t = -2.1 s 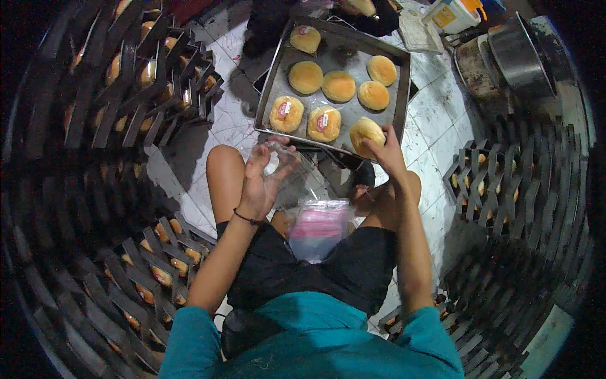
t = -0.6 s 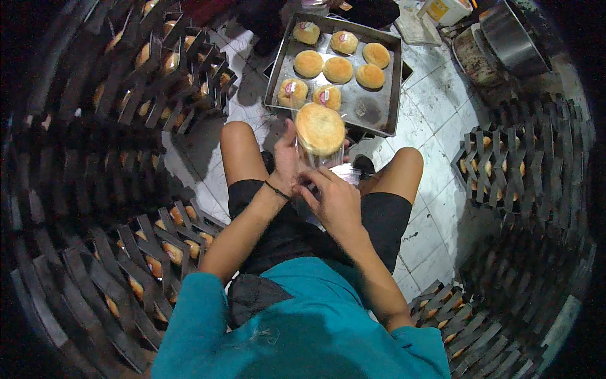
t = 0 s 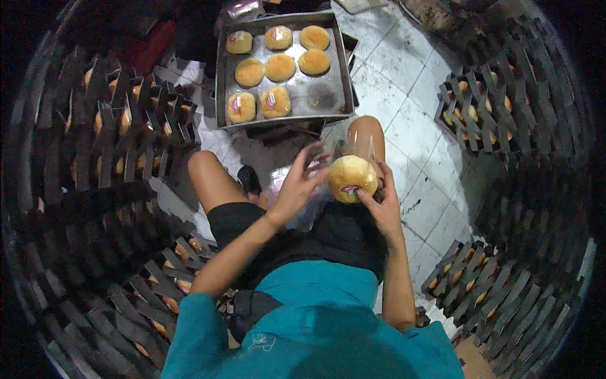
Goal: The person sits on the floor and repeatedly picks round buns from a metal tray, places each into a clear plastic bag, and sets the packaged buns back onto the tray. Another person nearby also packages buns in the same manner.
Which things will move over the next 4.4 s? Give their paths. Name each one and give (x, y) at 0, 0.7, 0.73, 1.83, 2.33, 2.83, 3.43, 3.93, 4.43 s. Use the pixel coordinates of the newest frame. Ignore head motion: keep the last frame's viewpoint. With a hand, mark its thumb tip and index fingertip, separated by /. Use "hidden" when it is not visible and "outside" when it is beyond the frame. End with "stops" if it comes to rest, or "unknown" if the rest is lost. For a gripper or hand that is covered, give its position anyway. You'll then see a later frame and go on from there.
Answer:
round golden bun: (352, 178) (383, 175) (384, 179) (356, 198) (329, 159) (315, 99) stops
clear plastic bag with label: (352, 169) (383, 175) (383, 178) (356, 198) (328, 157) (315, 98) stops
clear plastic bag with label: hidden hidden hidden hidden hidden hidden hidden (324, 148) (239, 148)
left hand: (326, 170)/(323, 151) (361, 167)/(362, 164) (360, 164)/(361, 162) (348, 199)/(345, 189) (326, 148)/(331, 137) (312, 110)/(302, 96) (286, 193)/(286, 171) (270, 164)/(269, 148) (207, 136)/(212, 125)
right hand: (356, 191)/(370, 162) (410, 187)/(408, 181) (408, 183)/(406, 176) (379, 196)/(375, 207) (346, 161)/(355, 147) (322, 102)/(341, 90) (306, 215)/(300, 208) (326, 156)/(322, 142) (270, 150)/(259, 150)

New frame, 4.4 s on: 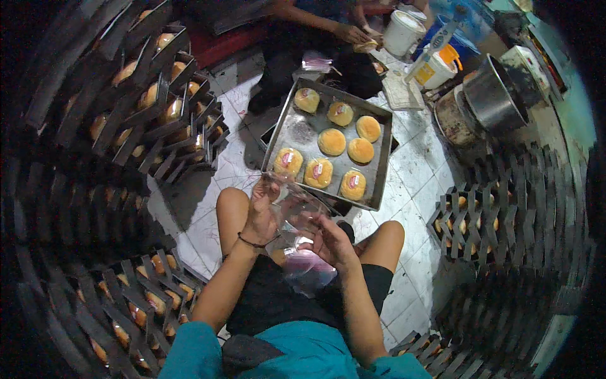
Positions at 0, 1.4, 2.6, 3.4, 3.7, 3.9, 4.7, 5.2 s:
round golden bun: (331, 142) (314, 241) (305, 204) (349, 221) (374, 263) (389, 268) (408, 249) (378, 274)
clear plastic bag with label: (294, 208) (298, 214) (311, 226) (349, 238) (380, 253) (395, 265) (413, 249) (381, 274)
left hand: (275, 186)/(280, 177) (276, 186)/(294, 183) (280, 204)/(311, 198) (303, 215)/(339, 218) (359, 251)/(359, 238) (377, 251)/(377, 248) (389, 230)/(385, 229) (355, 268)/(347, 272)
right hand: (319, 221)/(303, 215) (317, 264)/(311, 241) (302, 260)/(299, 233) (349, 274)/(373, 244) (376, 270)/(386, 254) (396, 271)/(398, 264) (420, 257)/(417, 252) (391, 286)/(383, 290)

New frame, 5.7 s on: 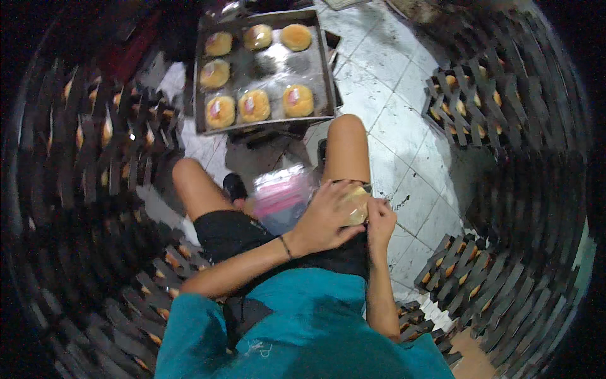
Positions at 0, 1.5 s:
round golden bun: (351, 205) (258, 67)
clear plastic bag with label: (351, 204) (258, 66)
left hand: (353, 214)/(356, 185) (266, 204)/(270, 183)
right hand: (371, 199)/(367, 208) (290, 223)/(283, 215)

